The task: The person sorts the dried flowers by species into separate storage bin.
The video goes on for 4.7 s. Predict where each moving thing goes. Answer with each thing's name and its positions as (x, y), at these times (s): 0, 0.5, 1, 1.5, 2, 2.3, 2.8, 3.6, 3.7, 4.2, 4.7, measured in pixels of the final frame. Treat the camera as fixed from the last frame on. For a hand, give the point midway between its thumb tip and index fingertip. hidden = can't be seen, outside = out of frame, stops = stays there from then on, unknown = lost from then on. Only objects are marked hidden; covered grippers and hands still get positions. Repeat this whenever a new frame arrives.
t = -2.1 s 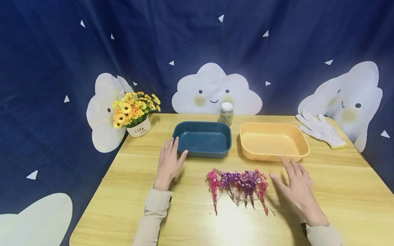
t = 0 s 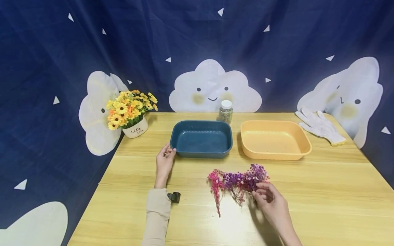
purple dried flower sprig: (256, 176) (251, 157) (237, 139) (220, 127) (211, 134) stops
right hand: (254, 191) (250, 171) (238, 151) (222, 137) (217, 137) (220, 139) (235, 160) (236, 193) stops

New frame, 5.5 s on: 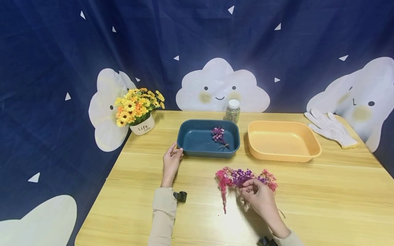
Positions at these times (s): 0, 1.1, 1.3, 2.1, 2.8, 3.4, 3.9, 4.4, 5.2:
purple dried flower sprig: (242, 178) (238, 162) (232, 153) (214, 139) (209, 142) stops
right hand: (242, 192) (239, 174) (235, 165) (220, 137) (234, 156) (258, 185) (265, 195) (264, 197) (262, 199)

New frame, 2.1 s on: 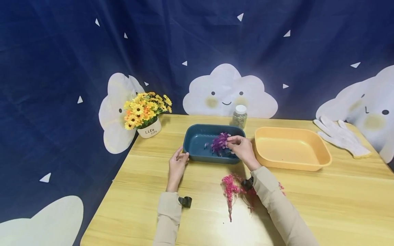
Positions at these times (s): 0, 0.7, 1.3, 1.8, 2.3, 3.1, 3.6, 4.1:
right hand: (226, 142) (241, 162) (265, 192) (272, 203) (271, 205) (269, 207) (269, 205) (271, 204)

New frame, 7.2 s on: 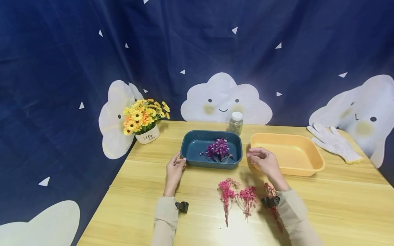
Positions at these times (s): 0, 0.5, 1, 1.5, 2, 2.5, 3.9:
pink dried flower sprig: (227, 193) (227, 193) (227, 193) (227, 193) (227, 193) (226, 193) (230, 181)
left hand: (181, 156) (181, 156) (181, 157) (190, 164) (219, 192) (225, 203) (228, 197)
right hand: (248, 153) (286, 159) (319, 165) (321, 167) (322, 164) stops

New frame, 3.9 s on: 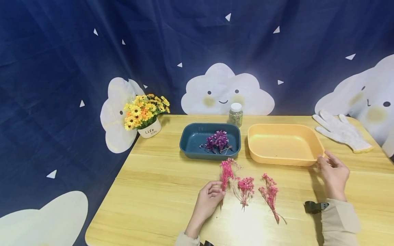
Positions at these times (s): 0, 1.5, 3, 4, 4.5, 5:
pink dried flower sprig: (227, 174) (265, 131) (275, 142) stops
left hand: (224, 189) (261, 143) (268, 140) (249, 163) (242, 187) (245, 199)

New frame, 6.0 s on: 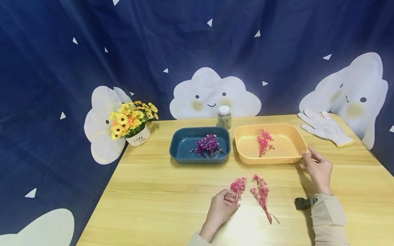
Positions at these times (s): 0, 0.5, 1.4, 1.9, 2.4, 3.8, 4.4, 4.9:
short pink dried flower sprig: (238, 187) (239, 182) (245, 151) (253, 135) (253, 139) (251, 147) stops
left hand: (238, 203) (240, 198) (247, 165) (254, 148) (255, 145) (254, 172) (260, 191) (268, 208)

